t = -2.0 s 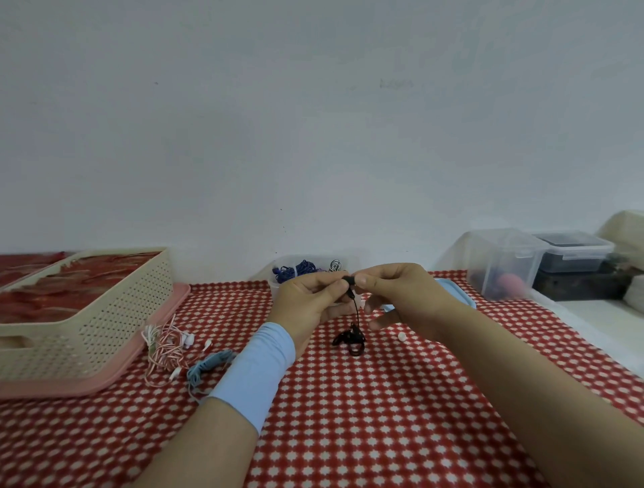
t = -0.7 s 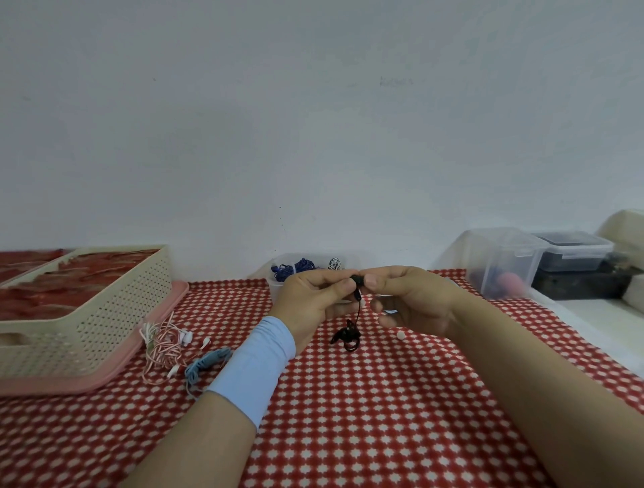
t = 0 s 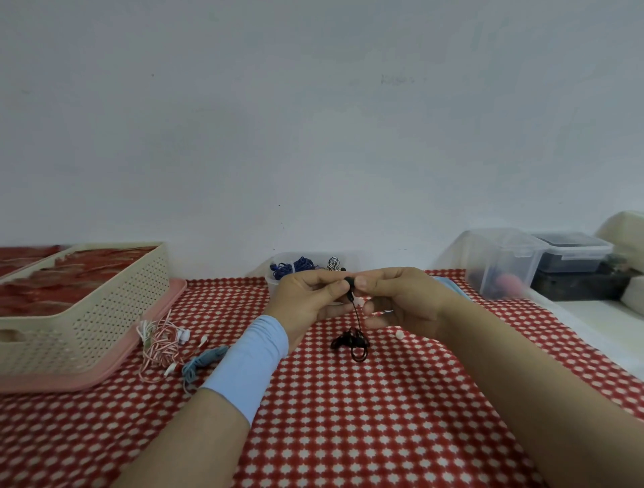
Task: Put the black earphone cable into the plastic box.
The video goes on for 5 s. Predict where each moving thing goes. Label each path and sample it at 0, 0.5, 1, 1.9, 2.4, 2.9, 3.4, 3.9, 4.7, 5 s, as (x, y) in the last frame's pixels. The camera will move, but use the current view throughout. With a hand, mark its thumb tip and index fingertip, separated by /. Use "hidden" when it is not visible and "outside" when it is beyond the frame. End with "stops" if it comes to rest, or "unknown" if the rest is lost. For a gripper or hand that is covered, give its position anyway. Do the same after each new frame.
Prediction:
black earphone cable: (351, 339) (357, 338) (351, 338) (344, 343) (342, 319) (338, 334) (355, 324) (347, 320) (352, 311) (356, 310)
black ear tip: hidden hidden (407, 318) (407, 318) (407, 318) (407, 318) (404, 319) (368, 281) hidden hidden
left hand: (345, 286)/(354, 277) (355, 298)/(356, 285) (352, 287)/(358, 287) (327, 295)/(342, 288) (319, 323)/(322, 314) (357, 309)/(368, 306) (369, 307)/(378, 308) (352, 298)/(364, 289) (346, 284)/(355, 275) (345, 285)/(354, 279)
right hand: (355, 286)/(344, 289) (359, 290)/(353, 287) (360, 286)/(357, 284) (361, 327)/(343, 323) (361, 331)/(359, 330) (417, 305)/(404, 300) (404, 315)/(399, 314) (373, 283)/(365, 284) (359, 284)/(346, 280) (358, 284)/(347, 279)

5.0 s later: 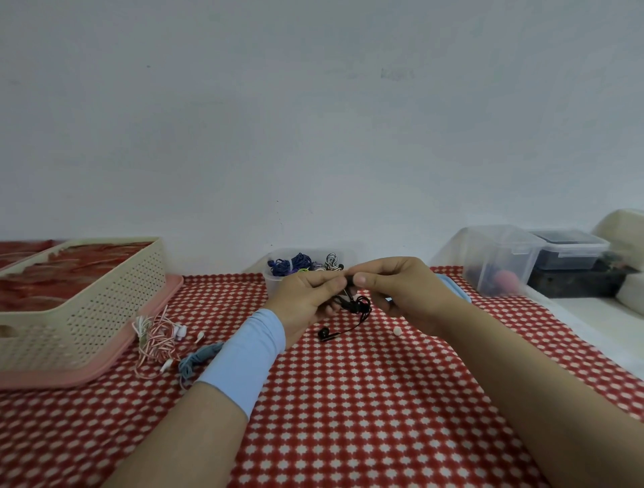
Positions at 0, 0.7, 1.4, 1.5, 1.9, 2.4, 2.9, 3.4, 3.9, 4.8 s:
black earphone cable: (354, 306) (356, 307) (366, 318) (368, 315) (369, 319) (365, 315) (363, 313) (361, 314) (366, 313) (367, 317)
left hand: (343, 281)/(352, 275) (349, 284)/(356, 280) (353, 293)/(360, 285) (353, 291)/(361, 284) (353, 293)/(363, 284) (349, 288)/(355, 284) stops
right hand: (357, 280)/(345, 275) (359, 279)/(353, 279) (362, 294)/(352, 291) (363, 293)/(353, 290) (362, 297)/(361, 291) (357, 288)/(357, 286) stops

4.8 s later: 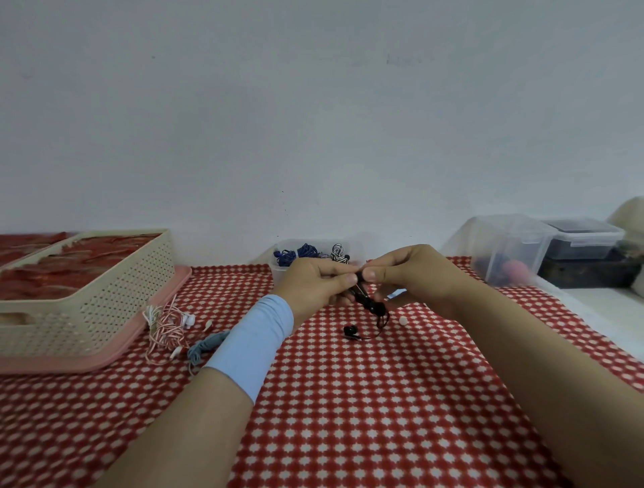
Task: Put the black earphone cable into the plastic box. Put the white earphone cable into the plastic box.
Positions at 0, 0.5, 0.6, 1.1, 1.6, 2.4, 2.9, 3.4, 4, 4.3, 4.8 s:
black earphone cable: (372, 306) (364, 302) (365, 303) (363, 310) (349, 278) (326, 256) (339, 260) stops
white earphone cable: (151, 316) (151, 316) (151, 316) (151, 316) (151, 316) (151, 316) (151, 316) (151, 316) (170, 286) (231, 300) (240, 310)
pink earphone cable: (167, 331) (167, 331) (167, 331) (167, 331) (167, 331) (167, 331) (167, 331) (167, 331) (170, 332) (191, 322) (180, 328)
left hand: (353, 281)/(360, 272) (354, 277)/(359, 268) (352, 276)/(359, 268) (351, 284)/(360, 272) (331, 259)/(340, 251) (310, 248)/(320, 243) (288, 240)/(300, 235) (176, 306)/(191, 291) (181, 290)/(188, 269) (208, 328)/(211, 308) (212, 301)/(227, 279)
right hand: (364, 274)/(360, 275) (361, 274)/(357, 269) (360, 270)/(356, 266) (361, 282)/(359, 274) (355, 289)/(358, 292) (334, 255)/(333, 248) (343, 233)/(338, 244) (215, 306)/(206, 310) (201, 280)/(203, 284) (268, 298)/(263, 305) (260, 303)/(263, 300)

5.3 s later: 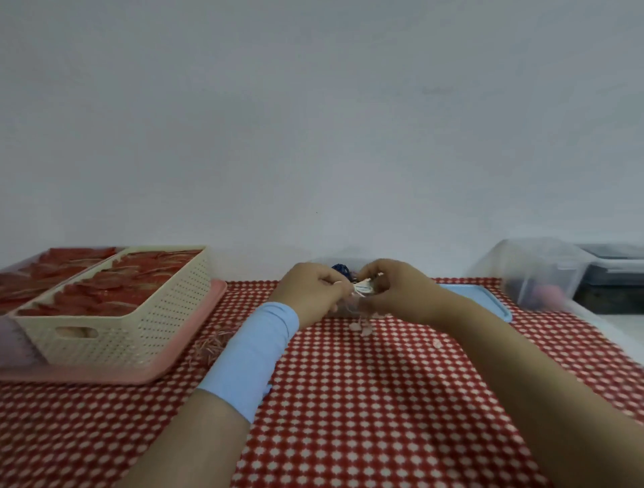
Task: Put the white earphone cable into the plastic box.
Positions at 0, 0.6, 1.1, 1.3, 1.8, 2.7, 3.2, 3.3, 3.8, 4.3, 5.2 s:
white earphone cable: (361, 290) (385, 336) (415, 347) (409, 347) (388, 338) (385, 348) (384, 348) (383, 348) (380, 348) (389, 351) (383, 350)
translucent white ear tip: (438, 343) (438, 343) (423, 312) (417, 306) (402, 304) (392, 300) (392, 304) (391, 303) (397, 301) (403, 303) hidden
left hand: (350, 285)/(354, 294) (359, 331)/(348, 334) (410, 331)/(415, 332) (412, 328)/(416, 326) (396, 305)/(402, 301) (392, 300)/(396, 301) (390, 303)/(394, 306) (388, 303)/(392, 304) (394, 300)/(401, 304) (396, 304)/(404, 310) (397, 307)/(395, 306)
right hand: (352, 305)/(358, 290) (441, 336)/(435, 333) (428, 314)/(424, 314) (420, 304)/(417, 307) (408, 303)/(396, 307) (397, 299)/(386, 299) (395, 305)/(394, 301) (394, 304)/(394, 302) (406, 288)/(393, 294) (405, 304)/(398, 308) (444, 293)/(440, 294)

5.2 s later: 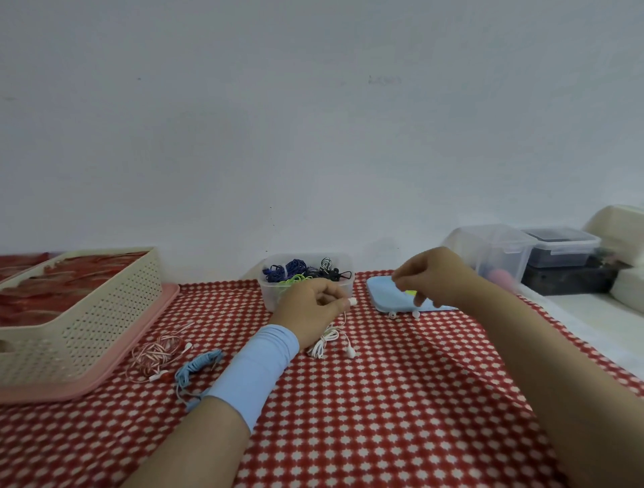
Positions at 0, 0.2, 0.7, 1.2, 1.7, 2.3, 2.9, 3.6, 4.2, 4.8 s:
white earphone cable: (326, 341) (326, 344) (328, 344) (354, 326) (337, 342) stops
translucent white ear tip: (416, 314) (412, 314) (397, 306) (381, 296) (362, 285) (354, 293) (349, 299) (345, 291) (343, 292) (348, 300)
left hand: (351, 299)/(349, 298) (355, 308)/(358, 302) (349, 311)/(357, 304) (361, 344)/(368, 343) (350, 294)/(357, 296) (346, 293)/(357, 296) (345, 301)/(354, 297) (343, 298)/(345, 294) (342, 295)/(346, 296) (345, 302)/(350, 303)
right hand: (397, 282)/(393, 283) (405, 314)/(406, 312) (377, 314)/(371, 318) (387, 325)/(380, 325) (365, 287)/(359, 287) (358, 294)/(348, 296) (351, 301)/(345, 302) (349, 295)/(347, 291) (348, 288)/(343, 288) (351, 303)/(343, 304)

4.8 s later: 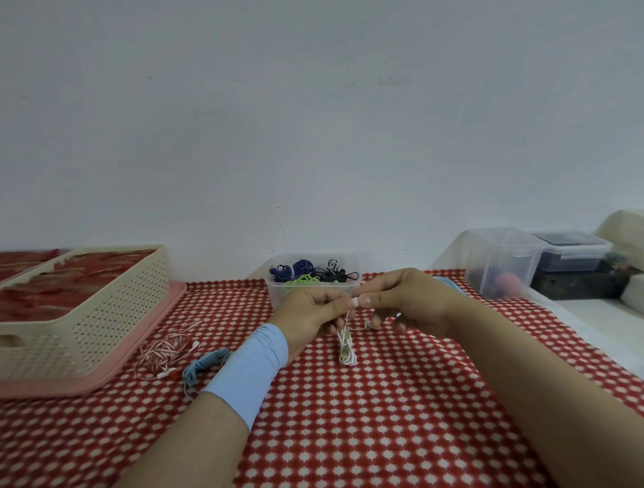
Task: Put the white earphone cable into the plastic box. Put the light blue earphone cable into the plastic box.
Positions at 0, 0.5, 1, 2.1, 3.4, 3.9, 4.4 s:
white earphone cable: (347, 345) (348, 349) (355, 345) (333, 325) (312, 270) stops
light blue earphone cable: (203, 364) (203, 364) (203, 364) (203, 364) (198, 372) (263, 322) (362, 325)
pink earphone cable: (164, 353) (164, 353) (164, 353) (164, 353) (163, 359) (195, 333) (301, 330)
left hand: (352, 303)/(357, 304) (353, 302)/(359, 304) (352, 297)/(359, 298) (340, 327)/(340, 311) (171, 327)/(200, 320) (211, 340)/(226, 306) (307, 334)/(318, 312)
right hand: (359, 304)/(350, 304) (361, 302)/(351, 300) (359, 295)/(349, 300) (357, 324)/(352, 317) (204, 362)/(201, 351) (274, 314)/(261, 313) (380, 338)/(363, 319)

